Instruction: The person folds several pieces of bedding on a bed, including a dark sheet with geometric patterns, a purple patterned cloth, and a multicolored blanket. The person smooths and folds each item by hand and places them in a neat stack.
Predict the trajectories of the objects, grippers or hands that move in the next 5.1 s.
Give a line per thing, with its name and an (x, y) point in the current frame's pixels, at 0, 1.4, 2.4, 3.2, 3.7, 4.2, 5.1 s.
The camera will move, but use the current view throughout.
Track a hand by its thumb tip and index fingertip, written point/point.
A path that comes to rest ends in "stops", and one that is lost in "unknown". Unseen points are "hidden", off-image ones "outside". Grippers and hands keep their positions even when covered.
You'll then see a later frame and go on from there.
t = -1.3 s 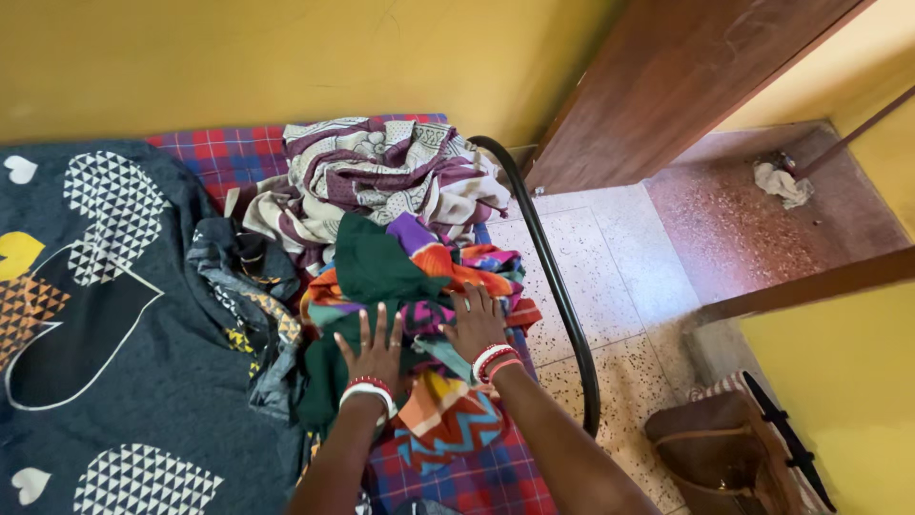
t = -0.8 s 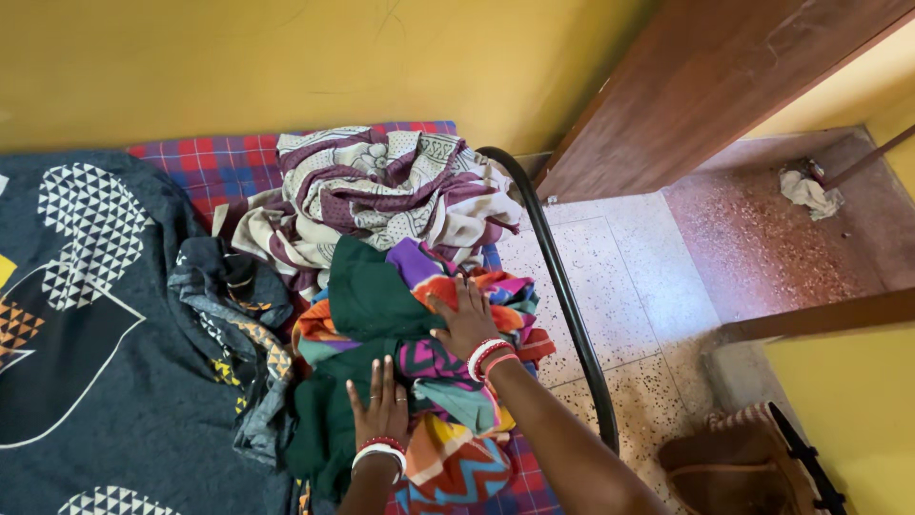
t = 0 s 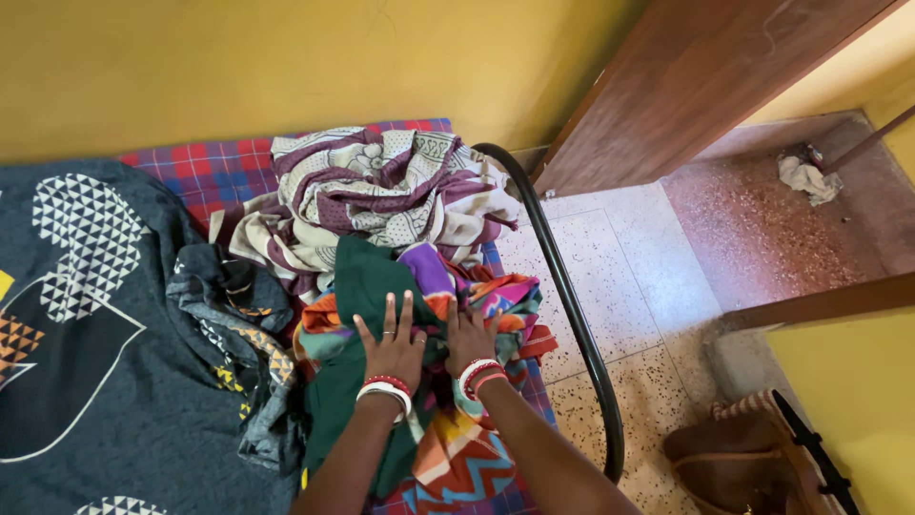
dark green and multicolored cloth: (407, 332) (363, 478) outside outside outside outside outside
left hand: (420, 343)/(416, 340) (346, 510)/(369, 418) outside outside outside outside outside
right hand: (454, 357)/(457, 299) (423, 482)/(417, 446) outside outside outside outside outside

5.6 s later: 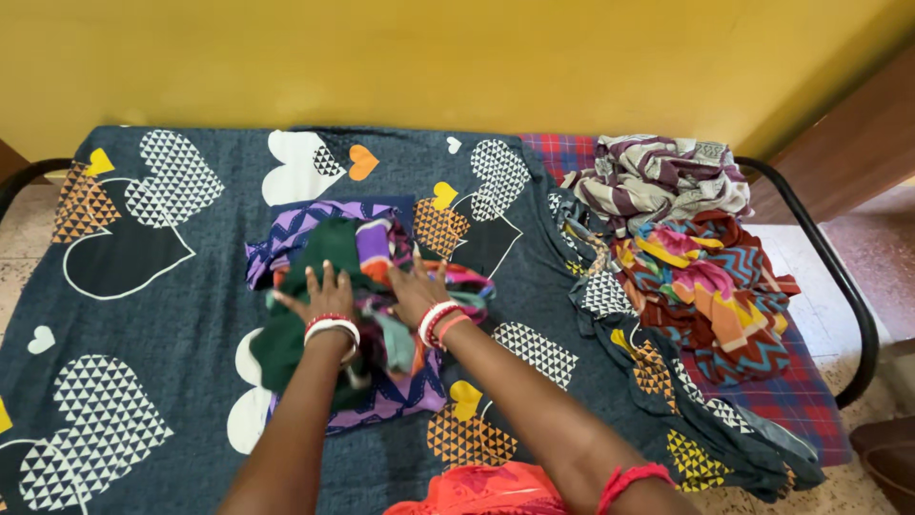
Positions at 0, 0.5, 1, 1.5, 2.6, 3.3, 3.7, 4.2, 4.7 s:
left hand: (342, 302)/(341, 272) (400, 326)/(392, 298) (440, 330)/(439, 302) (505, 362)/(504, 333) (659, 383)/(659, 351) (680, 317)/(678, 291) (698, 314)/(692, 272) (727, 294)/(713, 252) (731, 284)/(716, 241)
right hand: (392, 308)/(393, 270) (443, 322)/(445, 300) (512, 333)/(521, 312) (593, 355)/(606, 334) (749, 396)/(771, 373) (778, 343)/(794, 322) (769, 326)/(782, 305) (758, 300)/(768, 278) (742, 292)/(744, 262)

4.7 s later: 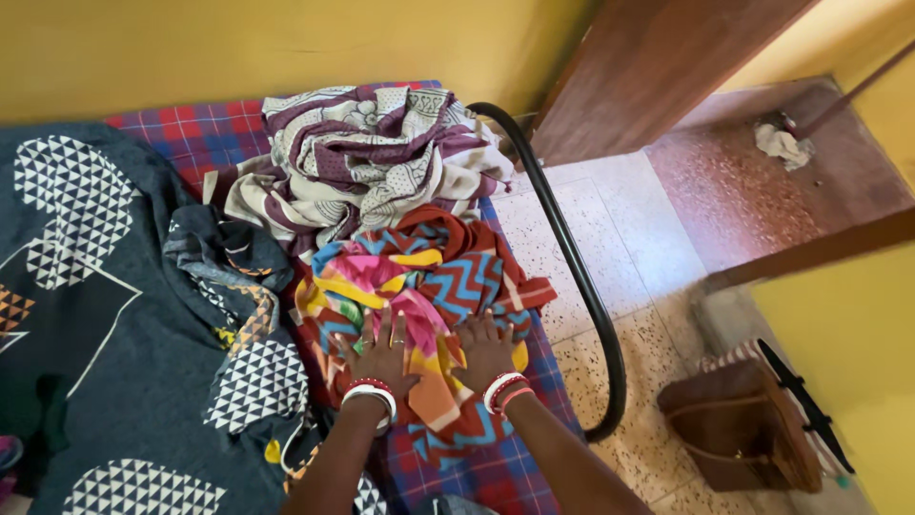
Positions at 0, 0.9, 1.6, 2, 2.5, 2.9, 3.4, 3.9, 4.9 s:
red floral blanket with blue zigzags: (422, 315) (425, 302) (426, 309) (428, 340) (432, 369) (403, 378) (355, 421) (300, 450) (132, 506)
left hand: (419, 382)/(399, 313) (423, 337)/(401, 275) (399, 306)/(392, 273) (410, 354)/(391, 313) (390, 388)/(382, 335) (335, 412)/(325, 338) (244, 489)/(234, 413) outside/(121, 498) outside
right hand: (453, 373)/(461, 323) (452, 305)/(452, 294) (459, 290)/(467, 255) (464, 325)/(468, 313) (479, 378)/(487, 352) (449, 406)/(461, 383) outside/(418, 476) outside outside

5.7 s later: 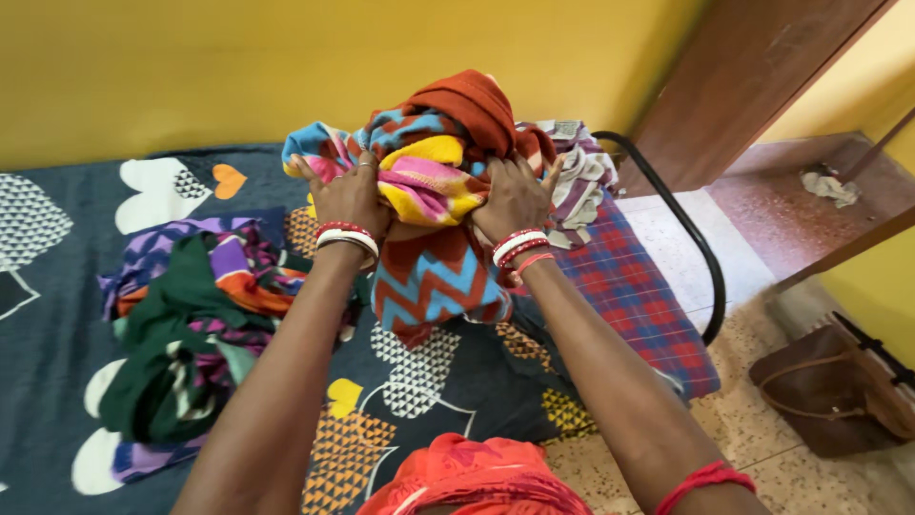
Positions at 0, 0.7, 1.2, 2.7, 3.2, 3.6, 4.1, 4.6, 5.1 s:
red floral blanket with blue zigzags: (429, 197) (377, 226) (353, 222) (270, 315) (252, 307) (232, 306) stops
left hand: (372, 199)/(369, 159) (303, 218)/(300, 191) (274, 221)/(267, 184) (161, 302)/(160, 285) (222, 295)/(213, 270) (249, 303)/(240, 279) (323, 312)/(306, 284) (406, 322)/(386, 287) (461, 303)/(447, 266)
right hand: (477, 192)/(489, 171) (421, 217)/(423, 192) (398, 202)/(392, 172) (236, 303)/(214, 266) (267, 283)/(270, 243) (313, 288)/(319, 249) (384, 292)/(394, 252) (465, 299)/(477, 259) (516, 290)/(531, 252)

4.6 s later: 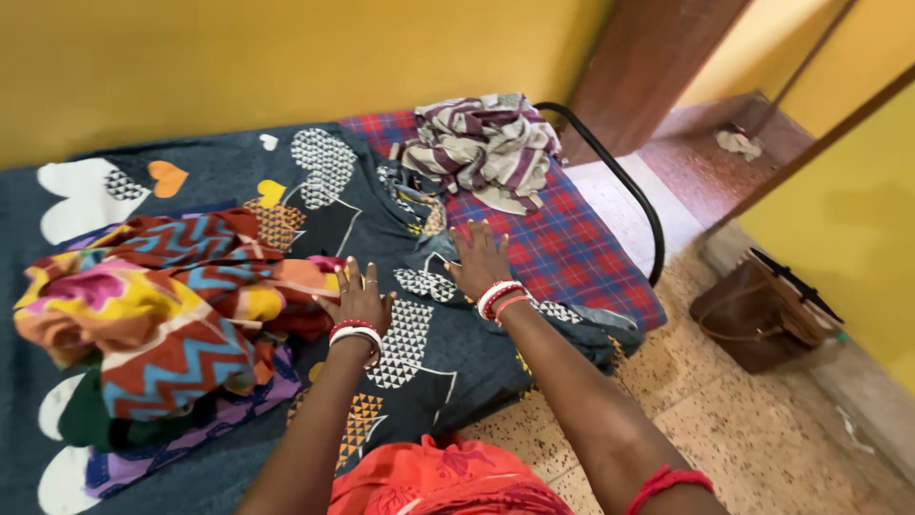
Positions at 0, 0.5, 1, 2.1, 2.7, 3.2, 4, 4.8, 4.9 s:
left hand: (392, 294)/(369, 263) (442, 272)/(425, 239) (455, 245)/(440, 214) (527, 241)/(506, 209) (533, 229)/(515, 196) (515, 221)/(499, 189) (528, 223)/(509, 200) (507, 262)/(494, 241) (505, 266)/(492, 245)
right hand: (447, 267)/(454, 228) (493, 255)/(503, 218) (507, 238)/(516, 205) (577, 218)/(578, 185) (589, 209)/(592, 178) (563, 198)/(563, 169) (564, 207)/(559, 182) (527, 257)/(523, 238) (522, 261)/(519, 244)

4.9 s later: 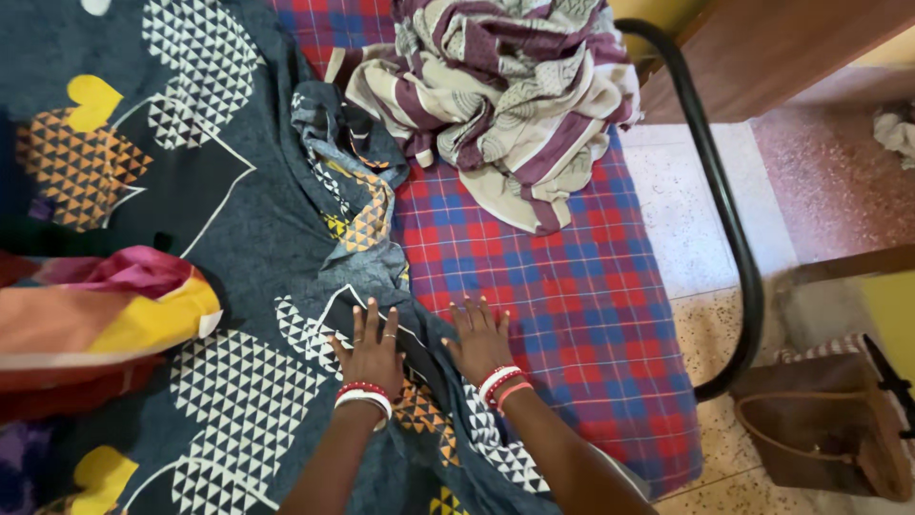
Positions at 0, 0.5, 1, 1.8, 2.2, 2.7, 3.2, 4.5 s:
dark bedsheet with geometric hearts: (250, 279) (250, 279) (295, 295) (349, 332) (358, 334) (392, 345) (400, 352) (328, 305)
left hand: (401, 356)/(392, 309) (390, 349)/(401, 308) (444, 322)/(451, 304) (491, 374)/(483, 344) (500, 399)/(486, 374) (571, 364)/(571, 354) (547, 406)/(534, 371) (396, 335)/(388, 316)
right hand: (444, 343)/(455, 306) (428, 338)/(445, 306) (493, 331)/(495, 317) (551, 339)/(573, 312) (546, 373)/(575, 349) (644, 377)/(642, 345) (633, 380)/(648, 359) (438, 330)/(439, 293)

